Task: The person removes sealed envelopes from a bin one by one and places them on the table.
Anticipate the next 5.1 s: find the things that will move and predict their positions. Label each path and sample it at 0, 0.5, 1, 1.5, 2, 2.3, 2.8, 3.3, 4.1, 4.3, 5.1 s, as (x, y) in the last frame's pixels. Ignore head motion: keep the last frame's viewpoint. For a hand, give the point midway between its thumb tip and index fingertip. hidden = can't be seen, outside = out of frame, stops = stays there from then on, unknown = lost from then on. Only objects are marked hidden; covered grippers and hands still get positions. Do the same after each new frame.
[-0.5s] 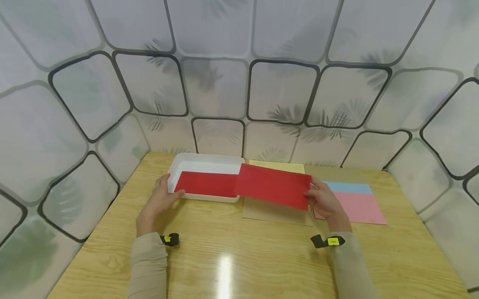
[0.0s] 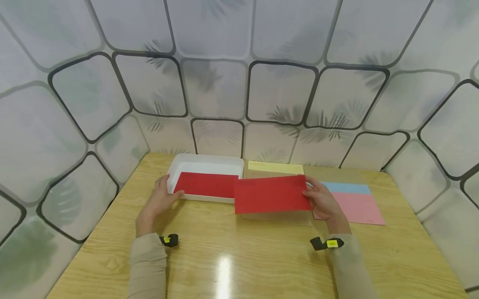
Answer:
red envelope: (272, 194) (285, 192) (300, 196) (300, 203) (283, 210) (279, 211) (278, 215) stops
right hand: (300, 183) (315, 182) (327, 186) (327, 193) (310, 198) (307, 199) (305, 201) (314, 202) (320, 202) stops

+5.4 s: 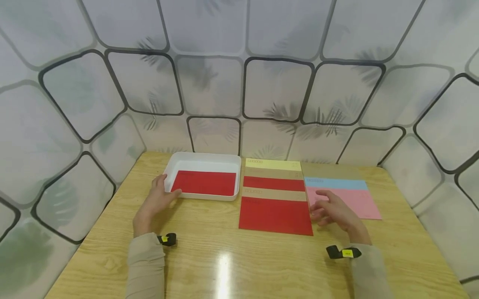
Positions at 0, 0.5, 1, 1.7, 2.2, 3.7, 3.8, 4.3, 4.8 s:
right hand: (315, 196) (312, 195) (306, 195) (298, 195) (282, 189) (231, 171) (229, 172) (226, 176) (224, 177)

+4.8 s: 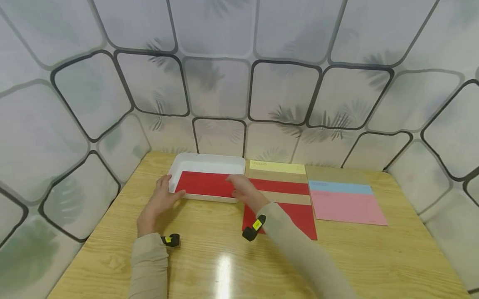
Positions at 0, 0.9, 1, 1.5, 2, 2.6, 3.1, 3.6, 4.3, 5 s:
red envelope: (207, 184) (204, 183) (203, 183) (202, 183) (202, 182) (201, 180) (204, 178) (205, 181) (213, 179) (225, 177)
right hand: (229, 178) (227, 179) (227, 179) (226, 177) (220, 181) (220, 177) (225, 176) (226, 178) (238, 178) (251, 179)

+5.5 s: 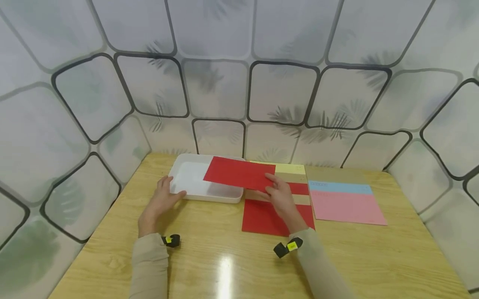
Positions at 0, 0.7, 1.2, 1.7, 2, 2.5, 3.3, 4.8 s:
red envelope: (240, 174) (257, 180) (267, 176) (270, 176) (276, 178) (289, 182) (296, 183) (326, 196)
right hand: (265, 179) (282, 182) (294, 180) (298, 180) (304, 182) (318, 186) (325, 188) (356, 201)

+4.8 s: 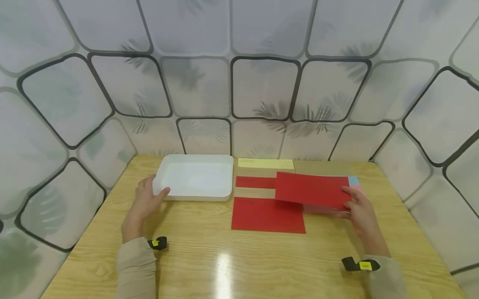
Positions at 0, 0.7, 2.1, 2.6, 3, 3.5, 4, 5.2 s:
red envelope: (314, 190) (325, 197) (340, 212) stops
left hand: (162, 181) (160, 180) (158, 181) (156, 181) (155, 182) (156, 182) (156, 182) (183, 176)
right hand: (343, 194) (354, 197) (371, 208) (373, 211) (373, 211) (371, 210) (369, 211) (362, 199)

